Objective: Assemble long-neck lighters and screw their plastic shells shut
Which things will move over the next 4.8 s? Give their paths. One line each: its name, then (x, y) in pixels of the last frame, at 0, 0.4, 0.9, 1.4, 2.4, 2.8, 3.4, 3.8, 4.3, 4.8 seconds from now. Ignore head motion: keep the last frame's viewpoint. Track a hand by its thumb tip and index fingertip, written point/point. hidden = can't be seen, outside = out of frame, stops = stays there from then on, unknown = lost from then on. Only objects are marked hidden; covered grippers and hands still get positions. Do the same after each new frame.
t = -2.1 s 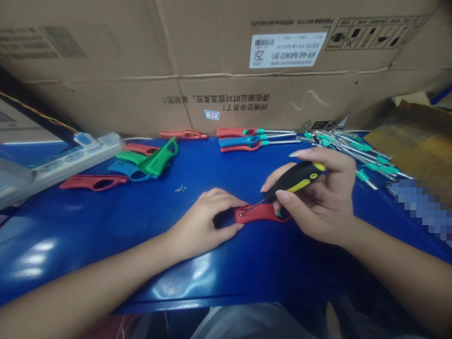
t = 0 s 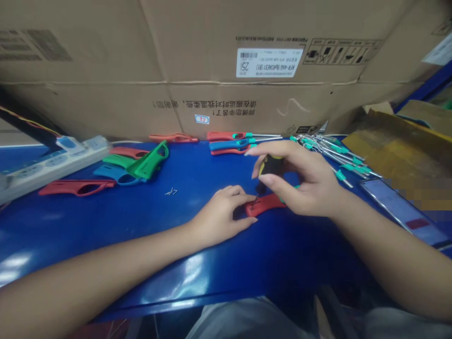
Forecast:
black and yellow screwdriver: (268, 171) (277, 176) (276, 179) (263, 174) (272, 177) (271, 172) (275, 182) (269, 178) (270, 185) (271, 185)
left hand: (256, 219)/(261, 201) (257, 222)/(260, 202) (256, 221)/(263, 203) (257, 221)/(261, 205) (255, 220)/(262, 204) (256, 221)/(261, 203) (256, 220)/(262, 204) (255, 220)/(260, 208) (256, 219)/(257, 210) (255, 220)/(261, 206)
right hand: (261, 180)/(247, 152) (262, 182)/(252, 157) (270, 181)/(257, 151) (269, 178)/(249, 155) (273, 177)/(250, 154) (278, 170)/(251, 147) (269, 179)/(255, 162) (271, 184)/(248, 162) (265, 192)/(246, 176) (275, 189)/(248, 173)

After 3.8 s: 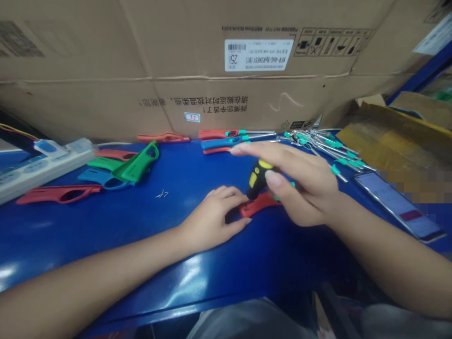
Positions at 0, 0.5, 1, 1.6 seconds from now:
black and yellow screwdriver: (258, 178) (260, 185) (260, 185) (270, 181)
right hand: (260, 184)/(236, 161) (255, 192)/(234, 176) (264, 190)/(236, 173) (256, 184)/(240, 162)

